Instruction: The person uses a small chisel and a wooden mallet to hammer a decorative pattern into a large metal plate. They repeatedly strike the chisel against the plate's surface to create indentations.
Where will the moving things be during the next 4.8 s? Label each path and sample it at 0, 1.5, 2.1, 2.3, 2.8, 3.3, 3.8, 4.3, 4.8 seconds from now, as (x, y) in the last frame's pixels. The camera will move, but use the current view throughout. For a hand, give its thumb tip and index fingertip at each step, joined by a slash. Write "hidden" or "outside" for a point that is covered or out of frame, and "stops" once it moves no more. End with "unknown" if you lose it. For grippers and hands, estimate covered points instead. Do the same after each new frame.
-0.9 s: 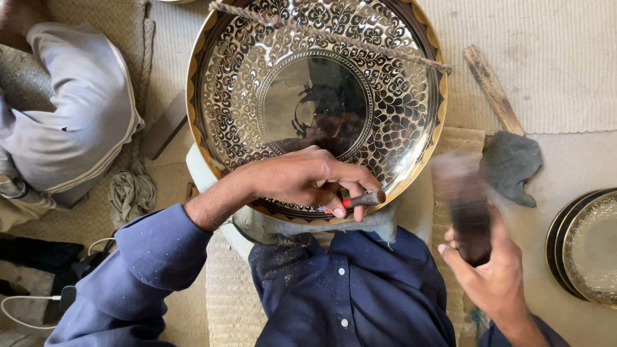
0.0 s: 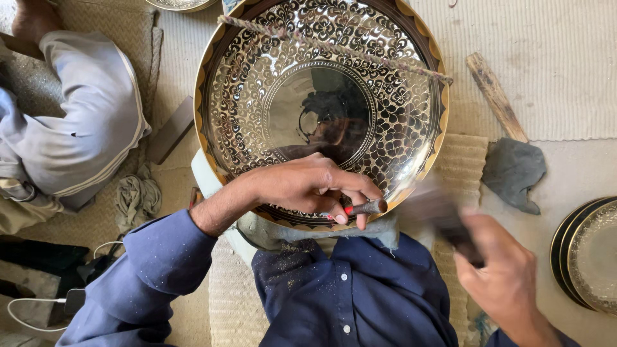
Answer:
small metal chisel with red band: (362, 208) (360, 198) (362, 195) (362, 196) (362, 197) (361, 197) (359, 192) (364, 187) (364, 188)
dark wooden mallet: (446, 222) (430, 214) (457, 193) (455, 192) (440, 193) (429, 201) (422, 196) (470, 172) (430, 181)
left hand: (343, 216)/(384, 203) (350, 214)/(384, 190) (352, 213)/(375, 190) (352, 213)/(377, 191) (352, 212)/(381, 187) (352, 209)/(378, 189) (354, 207)/(381, 181) (358, 207)/(380, 175) (357, 207)/(378, 172)
right hand: (450, 247)/(470, 205) (439, 238)/(472, 213) (450, 231)/(461, 192) (452, 229)/(460, 188) (452, 231)/(472, 176) (453, 227)/(473, 183) (455, 221)/(472, 189) (451, 218)/(468, 171) (456, 211)/(478, 163)

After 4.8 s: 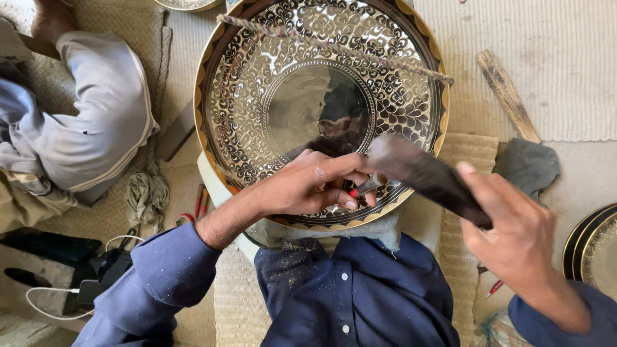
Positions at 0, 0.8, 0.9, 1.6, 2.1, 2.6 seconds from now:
dark wooden mallet: (434, 181) (435, 186) (488, 164) (510, 145) (429, 176) (455, 161)
left hand: (357, 207)/(378, 172) (358, 207)/(379, 172) (358, 208)/(379, 174) (357, 196)/(373, 164) stops
right hand: (460, 212)/(482, 163) (465, 213)/(485, 162) (465, 211)/(490, 160) (455, 200)/(488, 150) (457, 198)/(472, 143) (457, 199)/(474, 143)

